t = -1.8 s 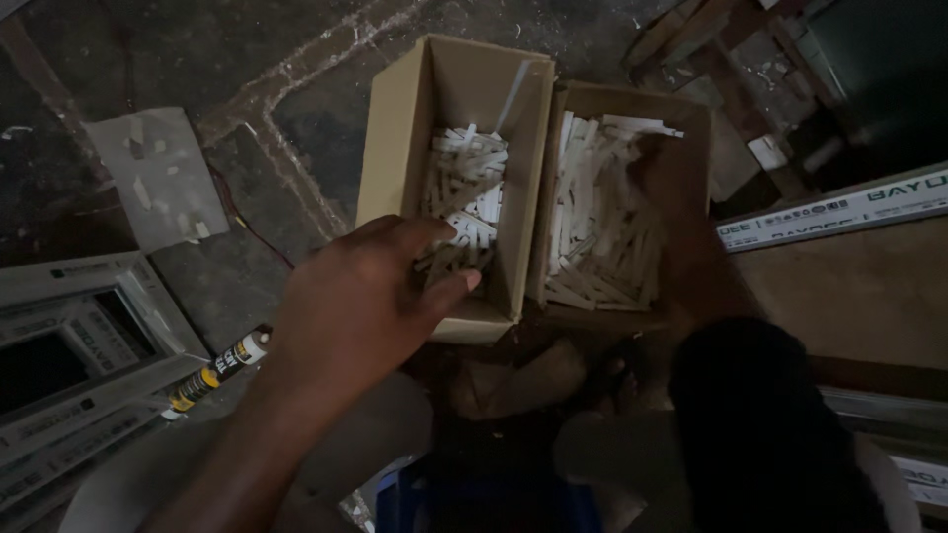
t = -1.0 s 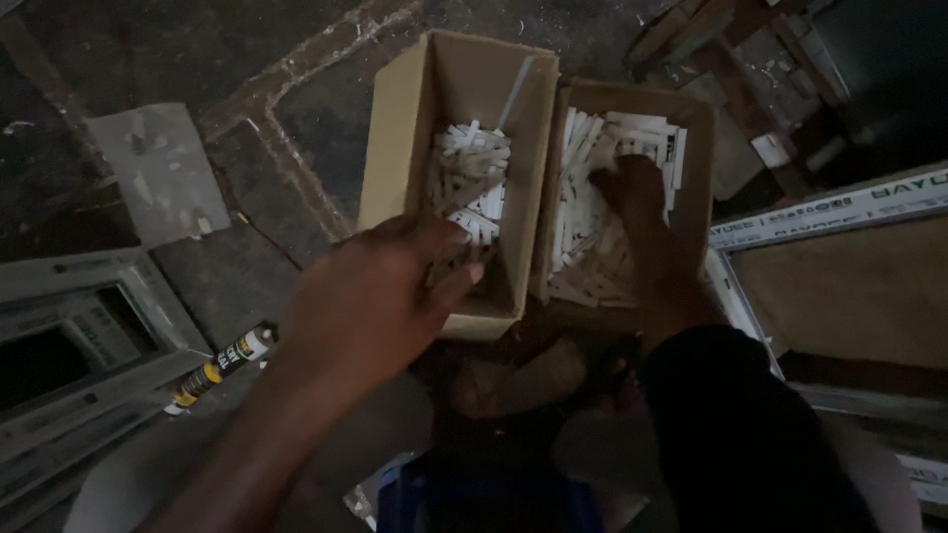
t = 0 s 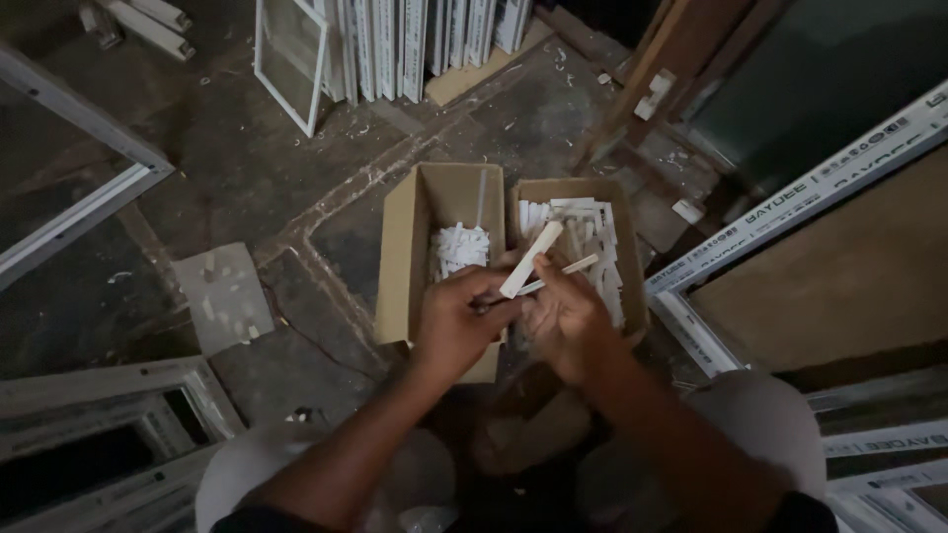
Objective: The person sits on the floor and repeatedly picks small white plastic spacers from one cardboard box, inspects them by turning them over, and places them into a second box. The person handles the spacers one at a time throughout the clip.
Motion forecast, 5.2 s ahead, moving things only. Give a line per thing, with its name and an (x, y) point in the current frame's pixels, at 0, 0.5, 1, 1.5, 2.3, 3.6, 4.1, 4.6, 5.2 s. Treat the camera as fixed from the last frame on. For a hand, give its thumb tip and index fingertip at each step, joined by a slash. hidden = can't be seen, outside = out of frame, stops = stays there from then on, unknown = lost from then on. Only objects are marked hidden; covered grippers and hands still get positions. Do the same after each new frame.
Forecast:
white plastic spacer: (558, 274) (516, 285) (499, 285) (490, 286) (511, 305) (518, 303) (521, 293) (530, 298) (511, 302)
white plastic spacer: (532, 258) (547, 286) (546, 285) (521, 300) (522, 311) (521, 303) (523, 293) (533, 298) (514, 302)
left hand: (523, 311)/(515, 282) (508, 314)/(510, 288) (498, 322)/(497, 302) (492, 324)/(488, 303) (509, 346)/(510, 309) (496, 332)/(499, 313) (493, 322)/(490, 309) (500, 330)/(499, 322) (489, 324)/(486, 305)
right hand: (544, 264)/(516, 261) (520, 292)/(513, 293) (542, 276)/(528, 281) (519, 296)/(514, 291) (525, 306)/(522, 308) (550, 279)/(534, 273) (550, 288)/(536, 272) (547, 298)/(538, 274) (552, 289)/(536, 275)

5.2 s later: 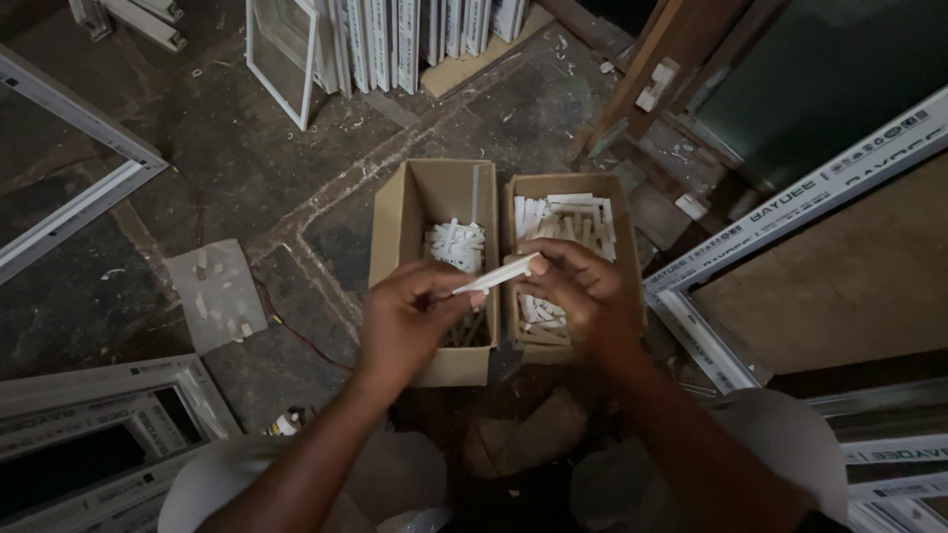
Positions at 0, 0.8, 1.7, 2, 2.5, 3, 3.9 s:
white plastic spacer: (496, 275) (500, 272) (492, 301) (492, 299) (497, 313) (483, 293) (476, 272)
white plastic spacer: (499, 275) (505, 272) (497, 302) (495, 301) (500, 316) (485, 294) (479, 273)
left hand: (474, 299)/(471, 279) (480, 301)/(476, 280) (482, 299)/(484, 292) (480, 300)/(482, 293) (468, 283)/(475, 270) (469, 283)/(474, 268) (437, 258)/(448, 235)
right hand: (538, 261)/(523, 248) (520, 275)/(507, 277) (498, 303)/(498, 283) (505, 304)/(500, 281) (499, 306)/(491, 302) (494, 305)/(490, 312) (513, 292)/(503, 276)

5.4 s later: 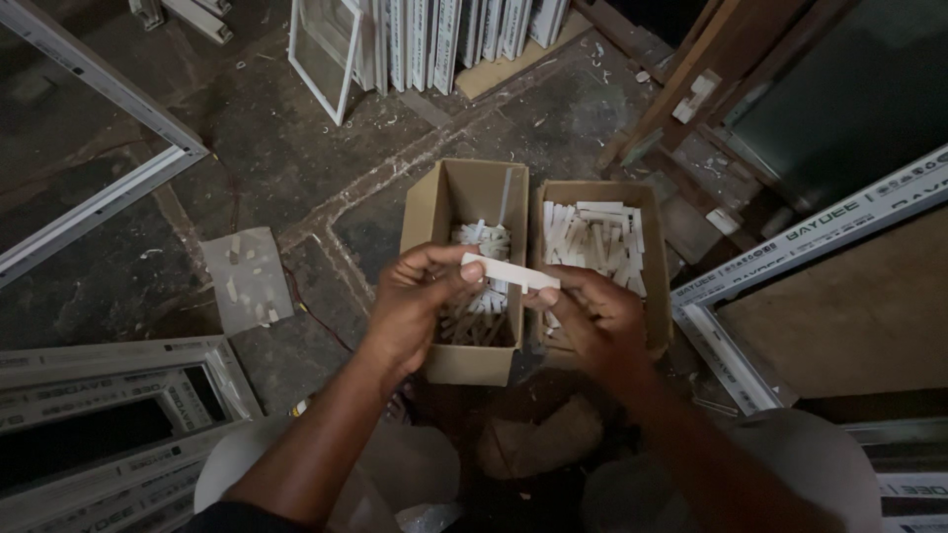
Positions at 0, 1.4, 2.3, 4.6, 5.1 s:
white plastic spacer: (511, 274) (464, 244) hidden hidden hidden
white plastic spacer: (514, 275) (467, 244) hidden hidden hidden
left hand: (473, 270)/(474, 254) (454, 258)/(445, 244) (456, 286)/(441, 263) unknown
right hand: (545, 293)/(538, 269) (685, 233)/(685, 220) (571, 225)/(581, 207) unknown

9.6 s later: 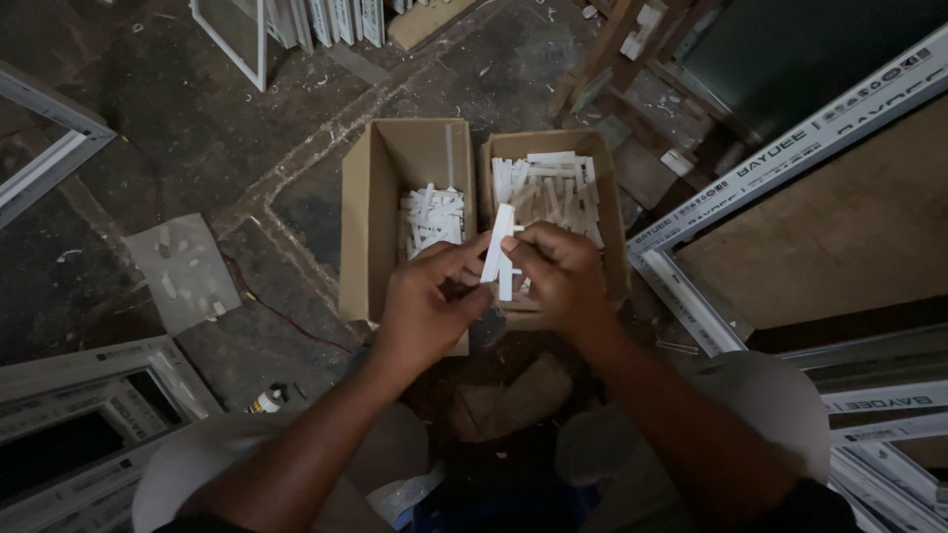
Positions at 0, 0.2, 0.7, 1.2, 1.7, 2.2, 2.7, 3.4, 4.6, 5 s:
white plastic spacer: (496, 246) (499, 250) (508, 238) (500, 232) (498, 225) (502, 221) (500, 234) (492, 231) (501, 233) (502, 244)
white plastic spacer: (507, 258) (506, 255) (512, 237) (503, 232) (502, 225) (505, 221) (503, 233) (497, 231) (504, 232) (505, 243)
left hand: (488, 291)/(489, 232) (496, 296)/(497, 233) (502, 296)/(499, 235) (492, 287)/(483, 239) (479, 264)/(484, 233) (499, 295)/(490, 239) (482, 274)/(482, 234) (460, 254)/(470, 226) (466, 264)/(466, 237) (468, 279)/(469, 261)
right hand: (508, 245)/(507, 257) (513, 243)/(511, 245) (524, 224)/(514, 217) (503, 244)/(506, 226) (508, 250)/(501, 243) (510, 244)/(509, 242) (507, 252)/(505, 249) (543, 218)/(534, 204) (546, 222)/(538, 208) (547, 227)/(566, 207)

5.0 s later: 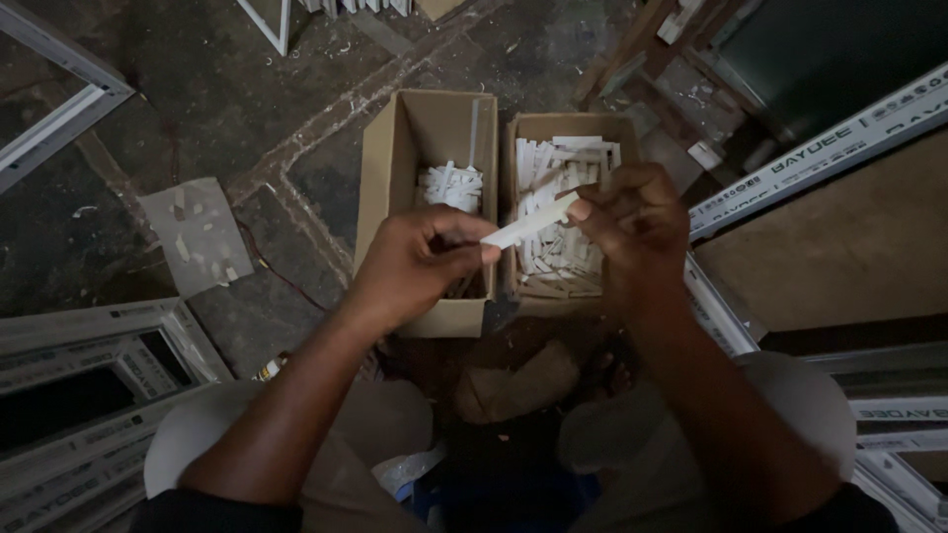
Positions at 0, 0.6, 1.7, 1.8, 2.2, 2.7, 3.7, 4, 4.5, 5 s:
white plastic spacer: (530, 222) (437, 193) hidden hidden hidden hidden hidden hidden hidden hidden
white plastic spacer: (533, 222) (439, 193) hidden hidden hidden hidden hidden hidden hidden hidden
left hand: (492, 256)/(495, 238) (438, 228)/(422, 219) (424, 239)/(406, 207) (418, 244)/(397, 209) (420, 260)/(408, 229) (430, 267)/(417, 230) (437, 270)/(423, 233) (432, 275)/(421, 233) (427, 272)/(424, 236) (452, 250)/(449, 218)
right hand: (579, 208)/(601, 188) (648, 155)/(642, 144) (578, 212)/(605, 204) (579, 207)/(604, 195) (585, 192)/(591, 195) (581, 198)/(587, 195) (596, 209)/(600, 208) (586, 184)/(599, 188) (580, 177)/(581, 185) (571, 128)/(570, 143)

